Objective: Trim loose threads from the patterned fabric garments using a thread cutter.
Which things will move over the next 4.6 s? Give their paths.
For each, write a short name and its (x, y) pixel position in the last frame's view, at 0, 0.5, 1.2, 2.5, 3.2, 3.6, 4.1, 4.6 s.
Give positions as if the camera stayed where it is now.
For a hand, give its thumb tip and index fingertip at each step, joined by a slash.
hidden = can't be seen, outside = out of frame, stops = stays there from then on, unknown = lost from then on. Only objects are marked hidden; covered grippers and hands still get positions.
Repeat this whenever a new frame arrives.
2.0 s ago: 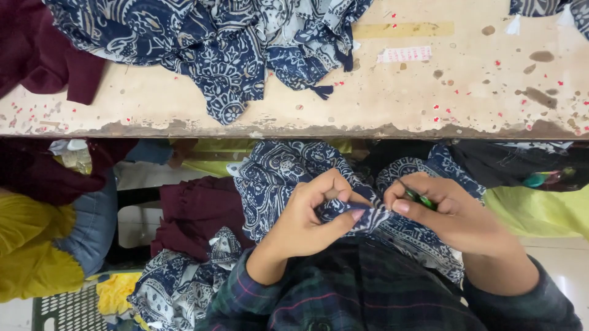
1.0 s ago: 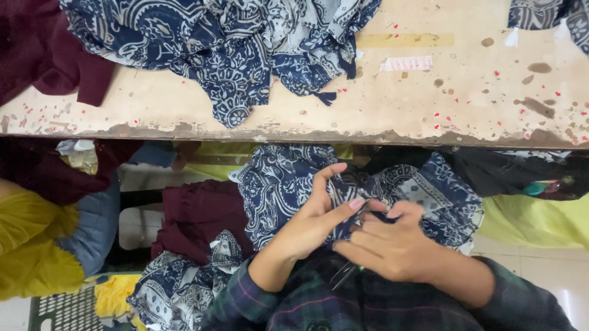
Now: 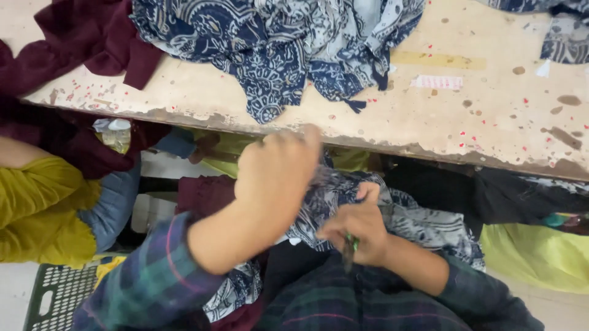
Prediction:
green thread cutter: (349, 249) (400, 180) (387, 218) (386, 218) (372, 222) (384, 210) (380, 225) (426, 195)
left hand: (290, 153)/(299, 136) (360, 237)/(364, 215) (353, 194)/(334, 172) (350, 194)/(329, 185) (343, 182)/(324, 182) (342, 183)/(326, 177) (351, 182)/(331, 156) (386, 221)/(380, 203)
right hand: (320, 231)/(321, 229) (370, 177)/(370, 175) (346, 228)/(359, 195) (363, 198)/(359, 189) (356, 192)/(351, 190) (375, 197)/(347, 195) (364, 203)/(362, 201) (395, 181)/(395, 175)

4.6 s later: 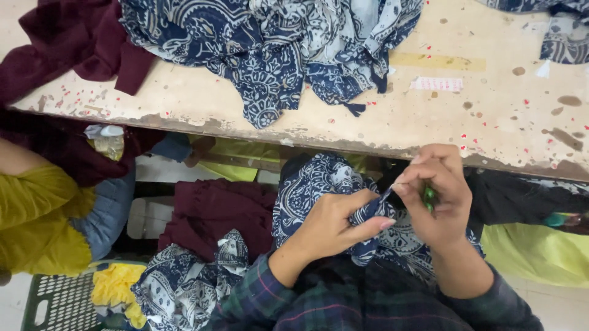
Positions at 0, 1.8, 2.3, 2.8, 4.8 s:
green thread cutter: (428, 196) (574, 179) (552, 186) (526, 194) hidden
navy and white patterned scarf: (354, 207) (418, 190) (348, 167) (380, 182) (439, 214)
left hand: (388, 223)/(381, 204) (322, 181)/(317, 172) (90, 139)/(93, 138) (254, 160)/(251, 152) (258, 174)/(264, 194)
right hand: (396, 181)/(396, 176) outside unknown

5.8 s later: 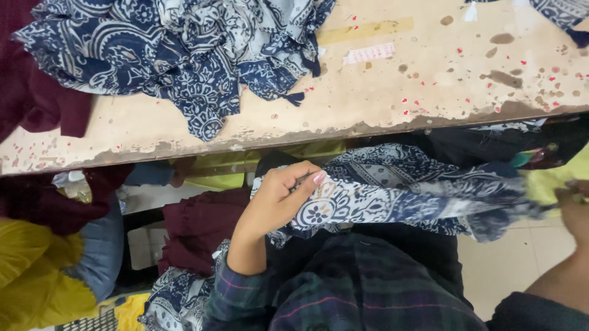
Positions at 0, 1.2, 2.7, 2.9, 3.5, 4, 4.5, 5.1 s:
green thread cutter: (572, 196) (436, 198) (509, 173) (505, 176) (404, 203) (399, 198) (397, 198) (534, 152)
navy and white patterned scarf: (400, 193) (375, 190) (371, 190) (372, 190) (370, 186) (365, 185) (366, 185) (379, 187)
left hand: (321, 175)/(325, 187) (281, 176)/(283, 193) (290, 196)/(297, 199) (288, 197)/(288, 209) (296, 188)/(299, 205) (340, 216)/(308, 190) (340, 216)/(312, 187) (260, 189)/(271, 185)
right hand: (558, 182)/(567, 179) (403, 201)/(394, 213) (474, 194)/(464, 194) (475, 186)/(457, 188) (368, 218)/(357, 204) (364, 200)/(360, 212) (365, 198)/(357, 213) (503, 161)/(502, 173)

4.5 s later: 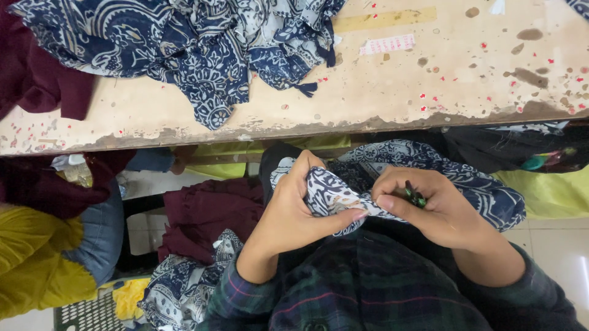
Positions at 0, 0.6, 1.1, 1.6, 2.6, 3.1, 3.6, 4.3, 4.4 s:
green thread cutter: (413, 197) (565, 155) hidden hidden hidden hidden hidden outside outside
navy and white patterned scarf: (382, 182) (394, 184) (413, 186) (413, 186) (407, 205) (435, 179) outside outside outside
navy and white patterned scarf: (182, 41) (182, 41) (182, 41) (182, 41) (182, 41) (182, 41) (182, 41) (182, 41) outside
left hand: (352, 213)/(324, 181) (268, 181)/(280, 178) (246, 194)/(262, 193) (255, 191)/(276, 185) (352, 217)/(372, 198) (330, 198)/(334, 161) (324, 185)/(327, 174) outside outside
right hand: (379, 195)/(370, 210) (530, 163)/(526, 175) (587, 145)/(577, 159) (515, 175)/(555, 145) (448, 222)/(439, 170) (440, 158)/(429, 133) outside outside outside

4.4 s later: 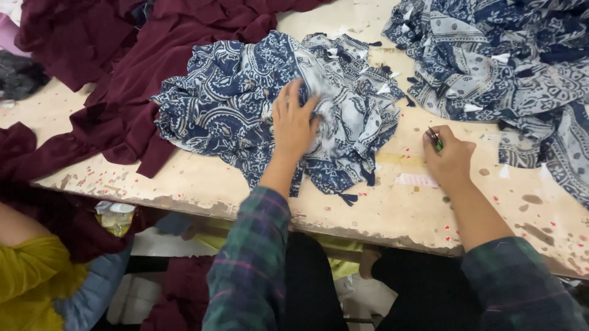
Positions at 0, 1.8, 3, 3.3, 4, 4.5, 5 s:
green thread cutter: (434, 140) hidden hidden hidden (504, 275) (455, 291) (414, 293)
navy and white patterned scarf: (278, 109) (342, 218) (361, 216) stops
left hand: (314, 113)/(310, 99) (201, 244)/(206, 239) (356, 281)/(349, 290) (341, 280)/(334, 291) (354, 270)/(342, 282) (356, 272)/(346, 286) (364, 280)/(345, 291)

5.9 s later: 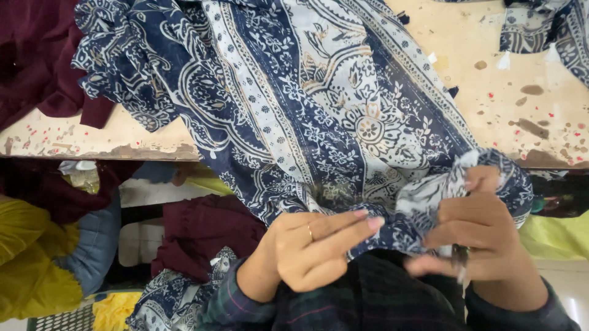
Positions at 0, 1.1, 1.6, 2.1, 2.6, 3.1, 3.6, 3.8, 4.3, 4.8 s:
green thread cutter: (460, 258) (408, 234) (446, 216) (483, 150) (421, 206) (415, 212) (418, 212) (421, 194) (442, 232) (416, 219)
left hand: (343, 246)/(326, 264) (354, 270)/(366, 261) (359, 221)/(336, 218) (331, 207)/(322, 223) (328, 202)/(327, 219) (328, 202)/(330, 219) (330, 203)/(330, 220) (342, 217)/(329, 225) (352, 267)/(361, 258) (352, 266)/(367, 260)
right hand: (407, 257)/(430, 246) (400, 235)/(396, 244) (417, 217)/(412, 220) (452, 148)/(447, 154) (385, 211)/(390, 201) (389, 212)/(383, 210) (407, 204)/(389, 212) (409, 208)/(392, 180) (399, 237)/(392, 220) (411, 242)/(384, 215)

